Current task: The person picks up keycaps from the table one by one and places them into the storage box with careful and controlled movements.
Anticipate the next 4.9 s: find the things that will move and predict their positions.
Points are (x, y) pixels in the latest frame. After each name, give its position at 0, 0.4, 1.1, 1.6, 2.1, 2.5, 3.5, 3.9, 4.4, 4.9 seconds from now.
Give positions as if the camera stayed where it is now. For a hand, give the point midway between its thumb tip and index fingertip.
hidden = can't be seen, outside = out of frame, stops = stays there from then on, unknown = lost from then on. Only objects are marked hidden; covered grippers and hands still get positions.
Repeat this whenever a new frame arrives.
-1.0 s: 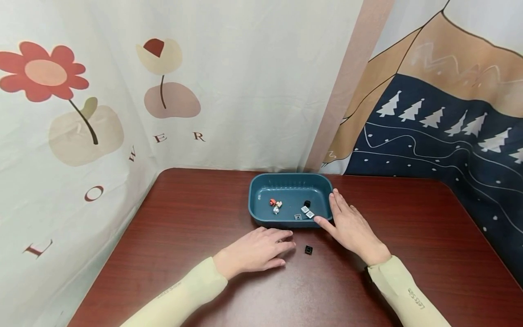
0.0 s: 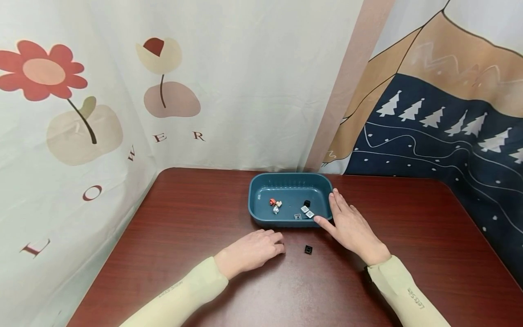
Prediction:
left hand: (269, 252) (268, 252) (268, 250) (271, 242) (272, 231) (270, 221) (264, 207) (266, 208) (265, 205) (270, 202)

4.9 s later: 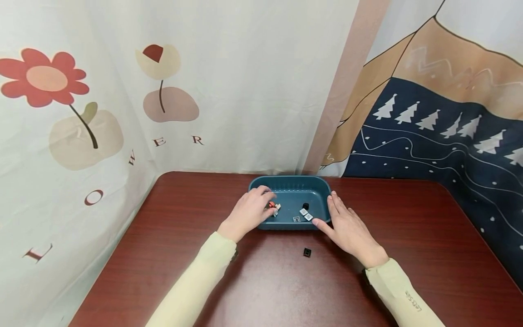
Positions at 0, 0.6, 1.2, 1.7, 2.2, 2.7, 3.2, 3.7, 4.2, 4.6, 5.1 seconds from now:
black keycap: (307, 253) (307, 253) (307, 253) (307, 253) hidden hidden hidden hidden hidden hidden (301, 211)

